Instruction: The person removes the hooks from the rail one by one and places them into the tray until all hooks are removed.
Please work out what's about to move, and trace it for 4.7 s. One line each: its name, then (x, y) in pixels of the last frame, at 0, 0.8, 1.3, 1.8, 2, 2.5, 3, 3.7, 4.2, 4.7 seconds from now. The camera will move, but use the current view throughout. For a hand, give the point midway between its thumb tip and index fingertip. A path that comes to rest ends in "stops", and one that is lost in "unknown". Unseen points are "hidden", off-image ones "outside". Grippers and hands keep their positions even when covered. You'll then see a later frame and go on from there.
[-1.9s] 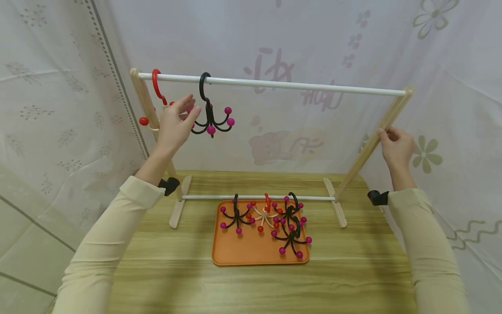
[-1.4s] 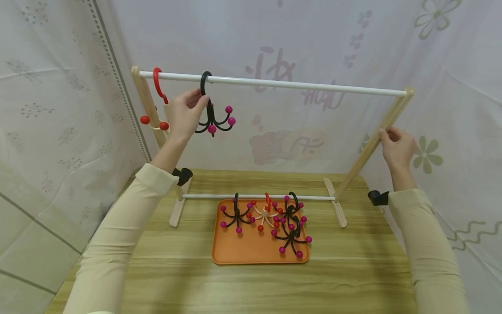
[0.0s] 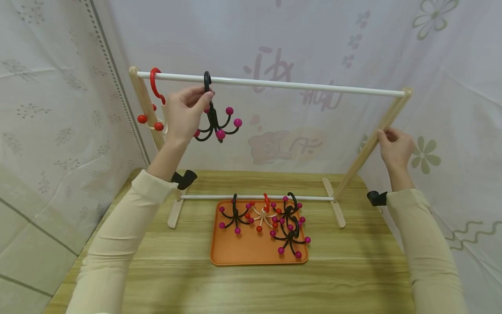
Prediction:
black multi-prong hook with pink balls: (214, 120) (234, 174) (247, 200) (259, 223) (262, 230) (263, 236) (261, 240) stops
left hand: (204, 91) (230, 156) (246, 186) (259, 213) (262, 221) (262, 228) (260, 233) (263, 239) (265, 240) (251, 227)

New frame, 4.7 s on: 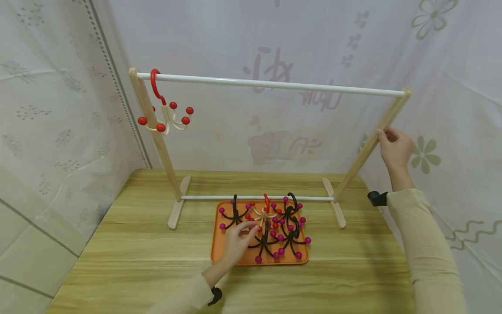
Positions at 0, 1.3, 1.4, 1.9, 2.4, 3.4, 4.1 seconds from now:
red and cream multi-prong hook: (166, 112) (166, 112) (166, 112) (166, 111) (168, 111) (165, 105) (183, 131)
left hand: (251, 227) (146, 95) (143, 93) (148, 90) (154, 82) (151, 74) (172, 109)

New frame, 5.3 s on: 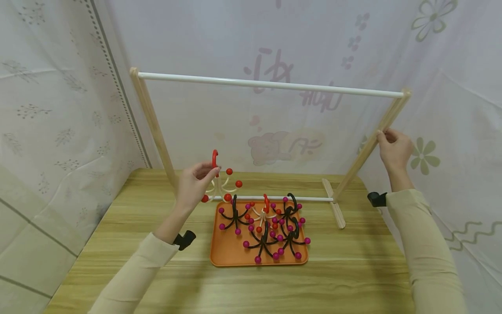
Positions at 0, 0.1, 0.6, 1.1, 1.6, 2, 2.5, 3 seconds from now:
red and cream multi-prong hook: (217, 181) (219, 186) (224, 208) (232, 226) (235, 237) (234, 240) stops
left hand: (212, 169) (214, 174) (220, 197) (229, 219) (232, 233) (231, 236) (232, 240) (231, 243)

